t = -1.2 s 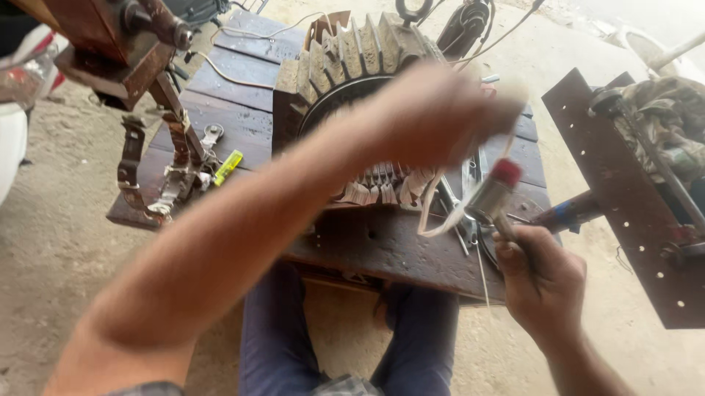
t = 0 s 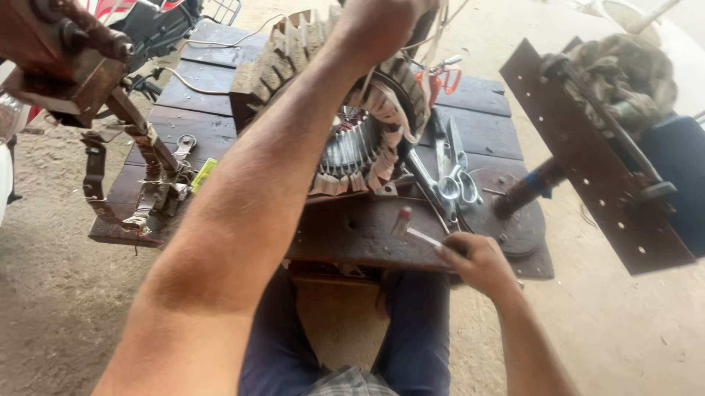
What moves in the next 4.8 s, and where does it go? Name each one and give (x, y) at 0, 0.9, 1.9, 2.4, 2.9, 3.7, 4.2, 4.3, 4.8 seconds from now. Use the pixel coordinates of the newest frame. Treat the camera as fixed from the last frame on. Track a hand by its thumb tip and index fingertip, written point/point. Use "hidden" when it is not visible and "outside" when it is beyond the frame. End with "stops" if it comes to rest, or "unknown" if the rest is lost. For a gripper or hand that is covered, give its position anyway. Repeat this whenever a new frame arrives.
small red-tipped mallet with metal handle: (430, 240) (460, 234) stops
white cotton binding tape strip: (369, 79) (364, 214) (359, 203) (363, 203) (360, 186) (348, 180) (349, 176) stops
left hand: outside/(431, 4) (343, 313)/(341, 304) (340, 155)/(340, 136) (340, 154)/(336, 137) (339, 164)/(336, 137) (332, 147)/(336, 134) (340, 148)/(347, 156) (340, 151)/(346, 161) (334, 148)/(342, 160)
right hand: (438, 247)/(441, 248) (350, 189)/(325, 194) (330, 190)/(332, 183) (341, 185)/(340, 186) (356, 157)/(349, 149) (351, 154)/(346, 157) (362, 157)/(353, 152) (362, 156)/(353, 148) (353, 147)/(342, 143)

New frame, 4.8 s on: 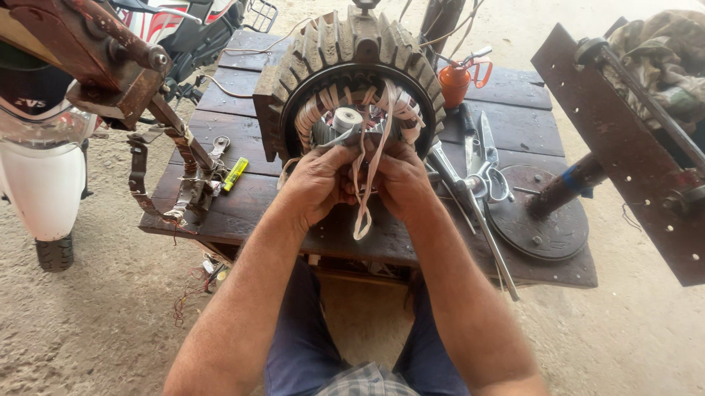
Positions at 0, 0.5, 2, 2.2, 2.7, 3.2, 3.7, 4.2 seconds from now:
white cotton binding tape strip: (371, 174) (373, 177) (271, 161) (273, 163) (283, 154) (273, 153) (406, 169) (396, 177)
left hand: (352, 145)/(360, 157) (364, 152)/(383, 129) (352, 148)/(353, 137) (350, 148)/(354, 138) (353, 146)/(354, 138) (348, 148)/(357, 138) (349, 150)/(354, 140) (380, 145)/(368, 114)
right hand: (371, 143)/(360, 140) (374, 148)/(370, 143) (383, 95)/(387, 92) (400, 88)/(398, 90) (432, 77)/(417, 62) (367, 147)/(380, 132) (377, 262)/(391, 228) (352, 251)/(365, 225)

